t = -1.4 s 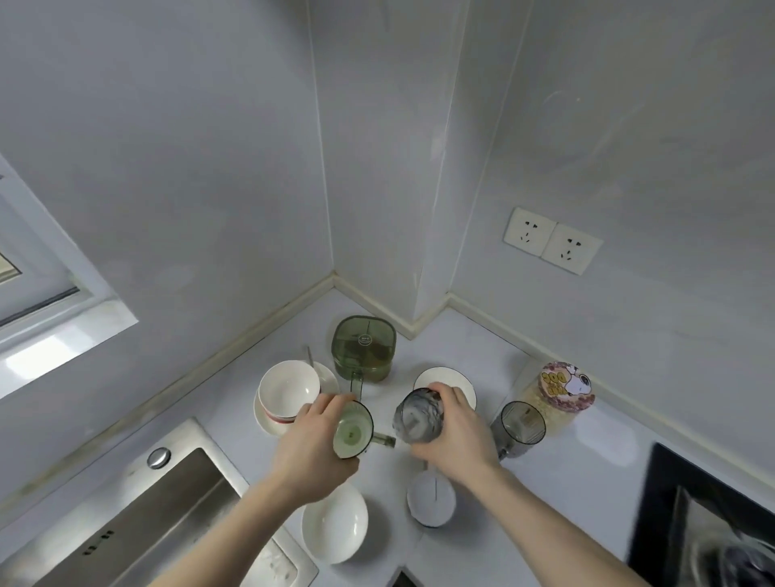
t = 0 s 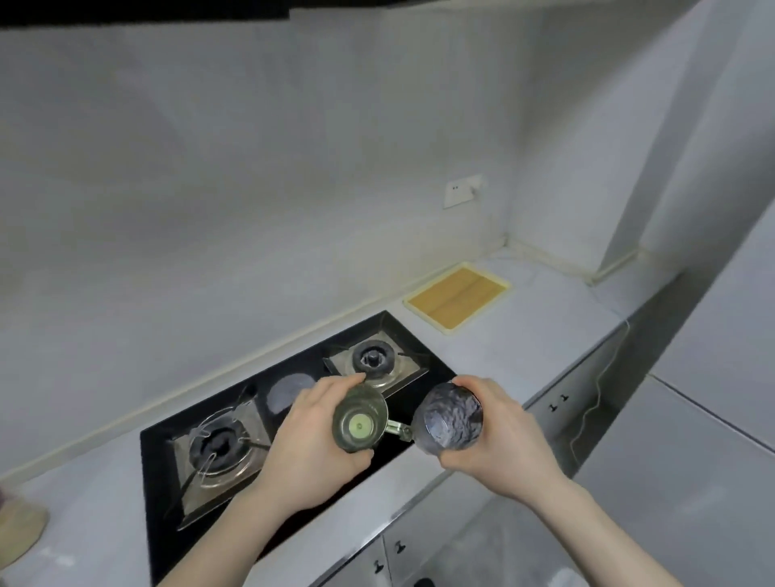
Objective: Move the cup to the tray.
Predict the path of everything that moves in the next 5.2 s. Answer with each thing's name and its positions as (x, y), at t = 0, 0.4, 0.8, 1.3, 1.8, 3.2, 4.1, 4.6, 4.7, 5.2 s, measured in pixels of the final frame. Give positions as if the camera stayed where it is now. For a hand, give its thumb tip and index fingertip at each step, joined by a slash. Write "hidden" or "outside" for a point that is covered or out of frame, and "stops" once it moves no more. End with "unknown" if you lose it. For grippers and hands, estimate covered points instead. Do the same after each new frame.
green ribbed glass mug: (360, 419) (450, 337) (482, 305) (501, 289) (473, 294) (449, 311) stops
dark blue-gray textured glass mug: (448, 419) (543, 334) (575, 288) (577, 258) (549, 260) (487, 265) (488, 261) (500, 262) (500, 262) hidden
left hand: (371, 452)/(366, 374) (466, 349)/(459, 298) (505, 308)/(495, 271) (529, 286)/(510, 257) (500, 289)/(480, 264) (465, 301)/(450, 279) (473, 298)/(464, 280) (474, 328)/(451, 306) (467, 338)/(444, 316) (445, 519)/(396, 488)
right hand: (443, 458)/(448, 382) (538, 362)/(543, 316) (569, 311)/(573, 278) (570, 275)/(567, 254) (544, 275)/(540, 258) (483, 280)/(474, 266) (483, 272)/(470, 258) (472, 304)/(447, 289) (469, 313)/(441, 297) (435, 427)/(391, 409)

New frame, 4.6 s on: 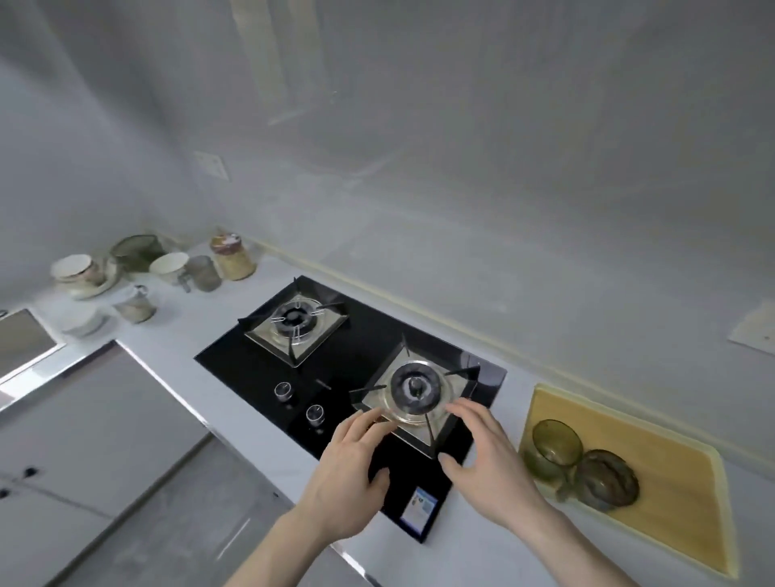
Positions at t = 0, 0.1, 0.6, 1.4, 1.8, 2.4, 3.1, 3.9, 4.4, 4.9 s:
smoky gray ribbed mug: (203, 274) (203, 274) (203, 274) (203, 274) (203, 274) (203, 274) (203, 274) (204, 276) (198, 283) (176, 294)
left hand: (383, 466)/(400, 416) (345, 456)/(357, 408) (70, 473)/(85, 416) outside outside outside/(3, 272) (63, 291)/(81, 276) (103, 301)/(124, 284) (107, 305)/(127, 285) (114, 305)/(132, 286)
right hand: (442, 451)/(444, 401) (405, 447)/(407, 396) (163, 438)/(166, 386) (15, 341)/(22, 307) (30, 296)/(32, 271) (64, 285)/(75, 263) (131, 279)/(148, 265) (154, 275)/(176, 269) (154, 281)/(166, 280) (145, 292)/(143, 291)

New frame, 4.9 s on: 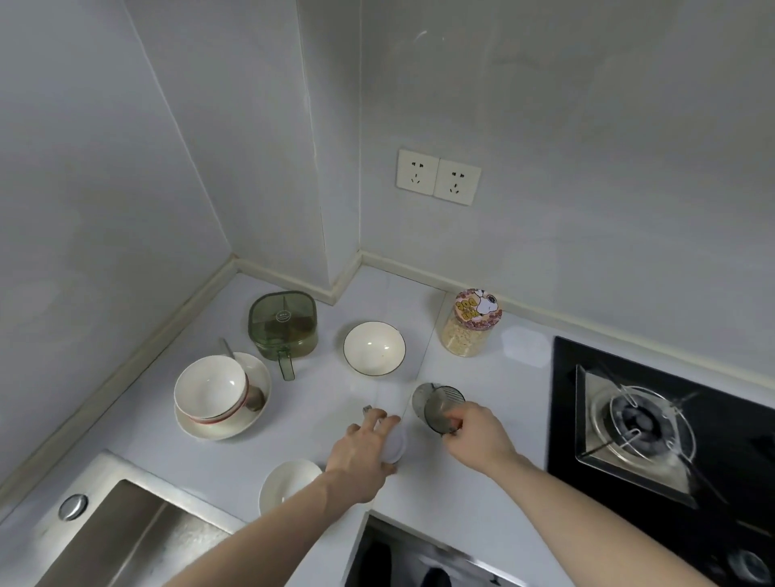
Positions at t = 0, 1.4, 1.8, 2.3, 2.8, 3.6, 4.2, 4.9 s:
smoky gray ribbed mug: (438, 407) outside outside outside outside outside outside outside
small cup with white lid: (390, 443) outside outside outside outside outside outside outside
left hand: (392, 464)/(395, 418) outside outside outside outside outside outside outside
right hand: (457, 437)/(460, 439) outside outside outside outside outside outside outside

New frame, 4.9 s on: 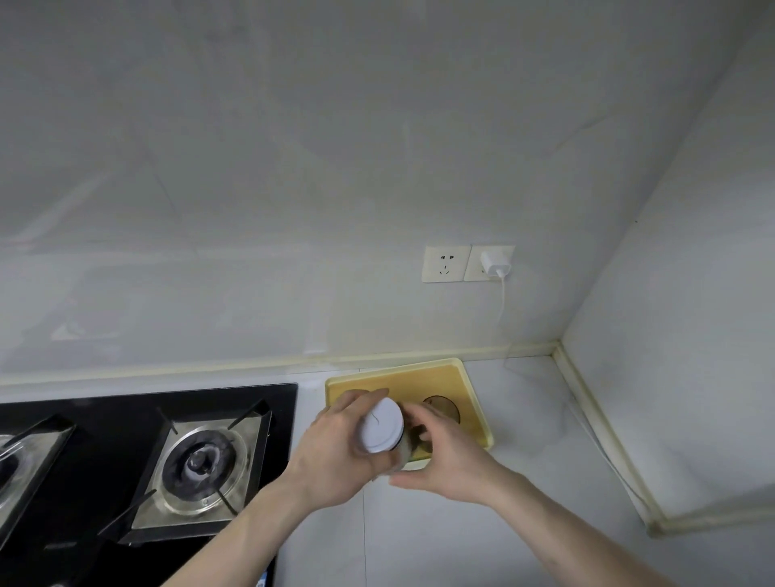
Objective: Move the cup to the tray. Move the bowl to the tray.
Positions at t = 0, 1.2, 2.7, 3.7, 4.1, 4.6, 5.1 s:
small cup with white lid: (384, 432) (477, 415) hidden hidden hidden hidden hidden
left hand: (399, 455)/(387, 387) (339, 459)/(348, 424) outside unknown
right hand: (389, 476)/(390, 409) (460, 436)/(482, 412) outside outside outside outside outside

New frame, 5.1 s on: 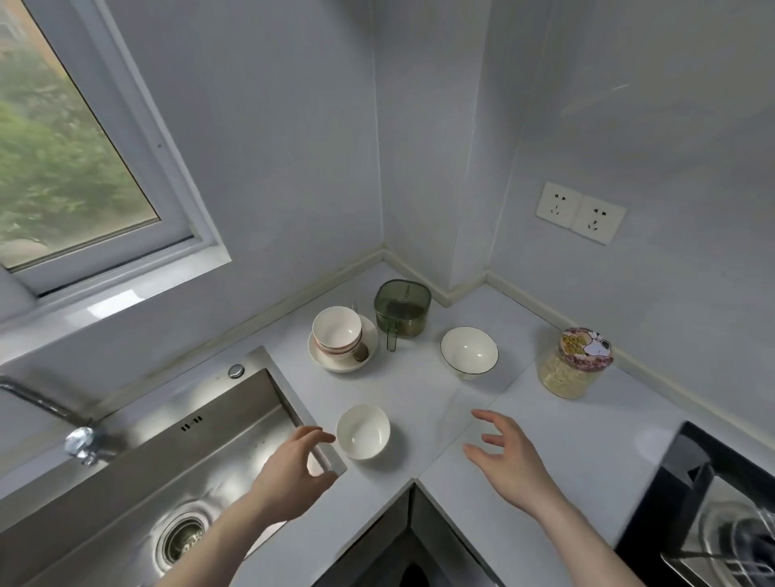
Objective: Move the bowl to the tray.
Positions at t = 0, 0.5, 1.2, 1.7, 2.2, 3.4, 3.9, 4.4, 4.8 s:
small white bowl: (363, 432) (363, 432) (363, 430) (363, 430) (406, 422) outside hidden hidden hidden
white bowl with dark rim: (469, 351) (469, 351) (469, 351) (467, 390) (504, 441) hidden hidden hidden hidden
left hand: (334, 473)/(335, 439) (365, 424)/(364, 395) (349, 447)/(340, 429) (348, 449)/(348, 430) (384, 429)/(391, 410) outside unknown
right hand: (467, 443)/(471, 412) (507, 381)/(511, 356) (477, 369)/(474, 376) (487, 413)/(479, 409) (525, 478)/(521, 464) unknown

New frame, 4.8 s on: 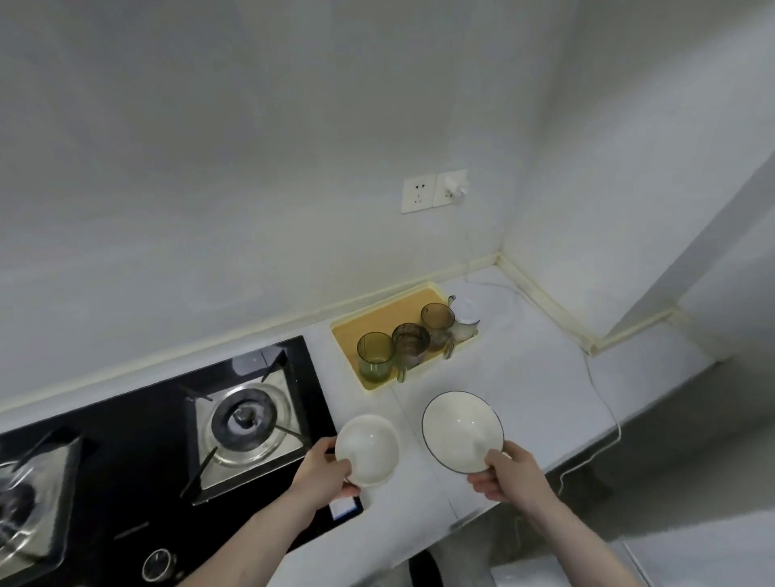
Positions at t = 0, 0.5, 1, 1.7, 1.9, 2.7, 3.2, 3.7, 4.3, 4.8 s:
small white bowl: (367, 450) (381, 426) (384, 413) (386, 406) (387, 405) (389, 406) (389, 406) hidden hidden hidden
white bowl with dark rim: (463, 432) (461, 393) (455, 386) (441, 379) (437, 379) (437, 378) (437, 378) hidden hidden hidden
left hand: (346, 471)/(347, 447) (368, 452)/(360, 433) (377, 437)/(359, 419) (380, 429)/(361, 413) (381, 428)/(361, 414) (361, 485)/(348, 462) outside unknown
right hand: (496, 467)/(484, 462) (493, 414)/(480, 404) (486, 400)/(473, 393) (471, 392)/(459, 386) (466, 393)/(455, 389) (426, 461)/(426, 445) outside outside unknown

